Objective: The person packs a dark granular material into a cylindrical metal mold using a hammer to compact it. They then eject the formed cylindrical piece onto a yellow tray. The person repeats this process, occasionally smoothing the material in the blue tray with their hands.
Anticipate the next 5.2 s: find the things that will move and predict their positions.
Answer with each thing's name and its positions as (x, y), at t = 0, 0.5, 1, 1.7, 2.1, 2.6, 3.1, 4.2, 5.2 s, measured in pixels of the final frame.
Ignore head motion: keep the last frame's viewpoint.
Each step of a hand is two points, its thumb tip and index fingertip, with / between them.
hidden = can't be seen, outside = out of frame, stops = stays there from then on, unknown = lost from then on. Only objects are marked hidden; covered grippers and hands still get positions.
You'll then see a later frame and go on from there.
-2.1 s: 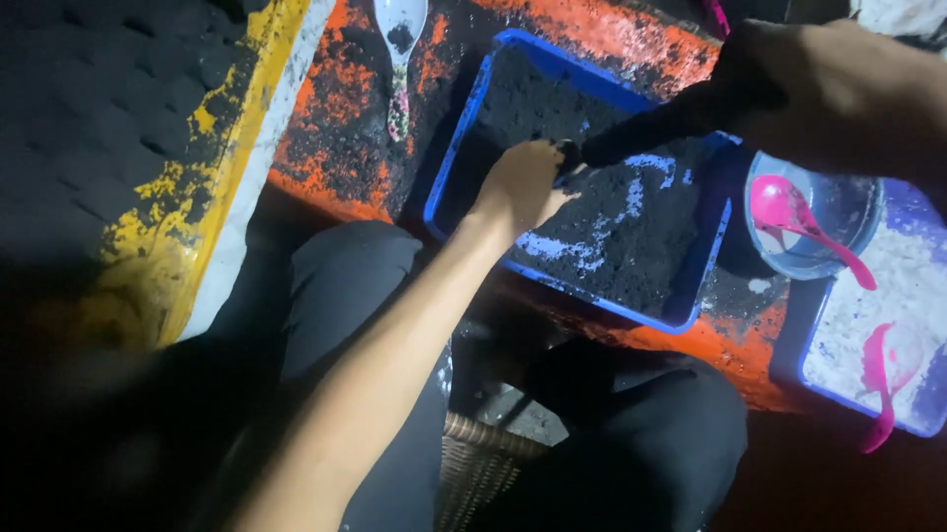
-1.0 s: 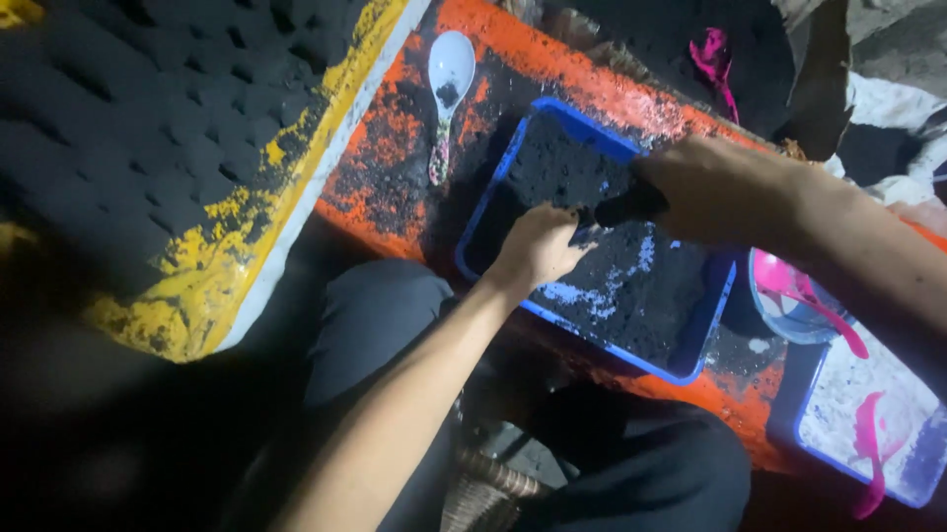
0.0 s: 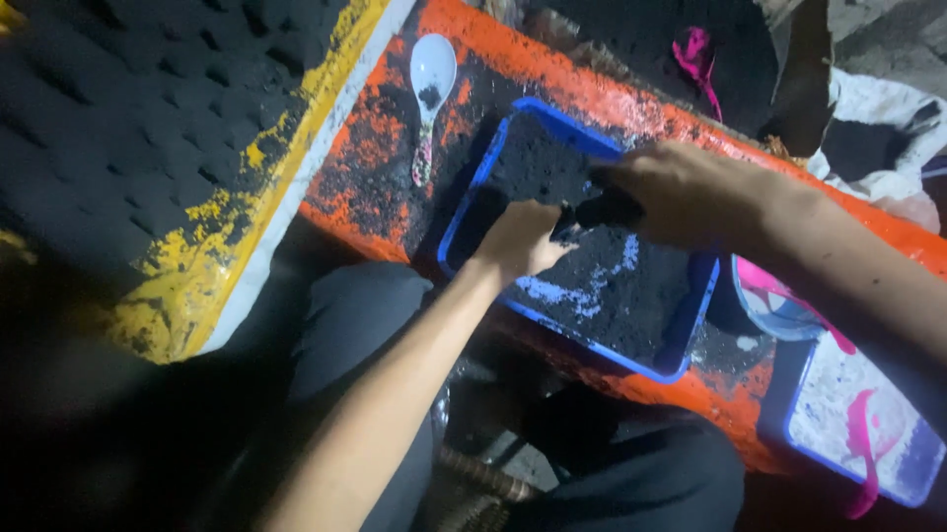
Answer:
cylindrical metal mold: (561, 226) (562, 223) (563, 225) (636, 231) (584, 234) (584, 233) (593, 260) (594, 267) (673, 279)
black tamping rod: (610, 210) (605, 200) (591, 210) (636, 323) (588, 334) (579, 334) (584, 342) (590, 340) (648, 344)
dark cylindrical briquette: hidden hidden hidden hidden hidden hidden hidden (612, 213) (625, 230)
left hand: (574, 244)/(565, 231) (575, 242)/(565, 230) (574, 244)/(560, 223) (638, 200)/(574, 195) (621, 203)/(586, 209) (614, 201)/(609, 211) (627, 235)/(608, 245) (626, 243)/(615, 254) (663, 246)/(614, 203)
right hand: (603, 219)/(594, 197) (609, 203)/(608, 189) (611, 174)/(628, 164) (641, 361)/(652, 354) (580, 367)/(601, 356) (567, 361)/(608, 357) (569, 354)/(571, 359) (577, 350)/(570, 354) (640, 327)/(629, 322)

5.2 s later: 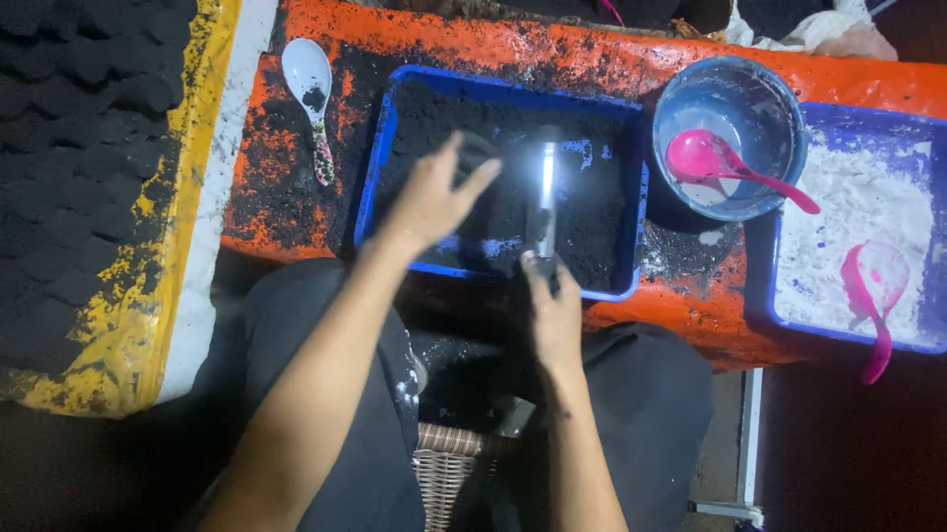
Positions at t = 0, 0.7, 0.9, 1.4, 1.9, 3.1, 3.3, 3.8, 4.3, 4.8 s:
cylindrical metal mold: (546, 197) (574, 197) (576, 198) (566, 198) (559, 214) (561, 214) (560, 211) (558, 218) (545, 213) (495, 233)
black tamping rod: (543, 269) (567, 270) (569, 272) (564, 268) (558, 274) (561, 272) (561, 269) (559, 277) (550, 278) (501, 297)
dark cylindrical briquette: (473, 163) (476, 179) (478, 173) (416, 151) (121, 195) outside outside outside hidden hidden
left hand: (503, 165)/(464, 140) (483, 208)/(472, 155) (489, 198)/(475, 142) (443, 139)/(420, 121) (35, 169)/(75, 104) outside outside outside outside (513, 178)/(468, 146)
right hand: (521, 254)/(527, 254) (550, 253)/(544, 259) (543, 255)/(538, 263) (539, 254)/(538, 256) (545, 260)/(539, 284) (541, 267)/(540, 267) (540, 264)/(541, 267) (531, 270)/(534, 273) (524, 268)/(524, 272) (480, 297)/(486, 285)

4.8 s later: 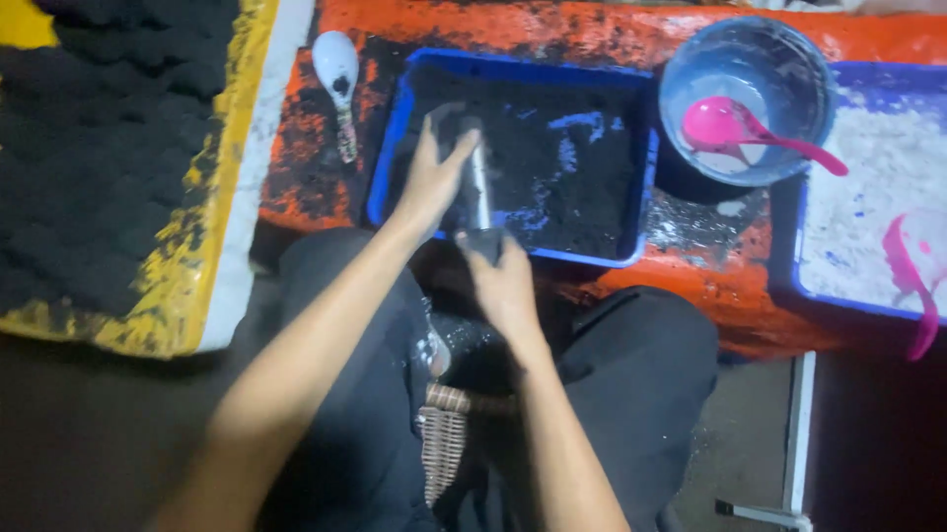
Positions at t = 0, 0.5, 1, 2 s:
cylindrical metal mold: (475, 183) (449, 167) (463, 160) (450, 140)
black tamping rod: (482, 245) (469, 233) (481, 224) (483, 205)
left hand: (486, 127)/(450, 104) (447, 115)/(420, 123) (462, 115)/(436, 128) (434, 103)/(411, 128)
right hand: (460, 243)/(470, 236) (452, 259)/(464, 254) (468, 248)/(487, 249) (474, 231)/(505, 213)

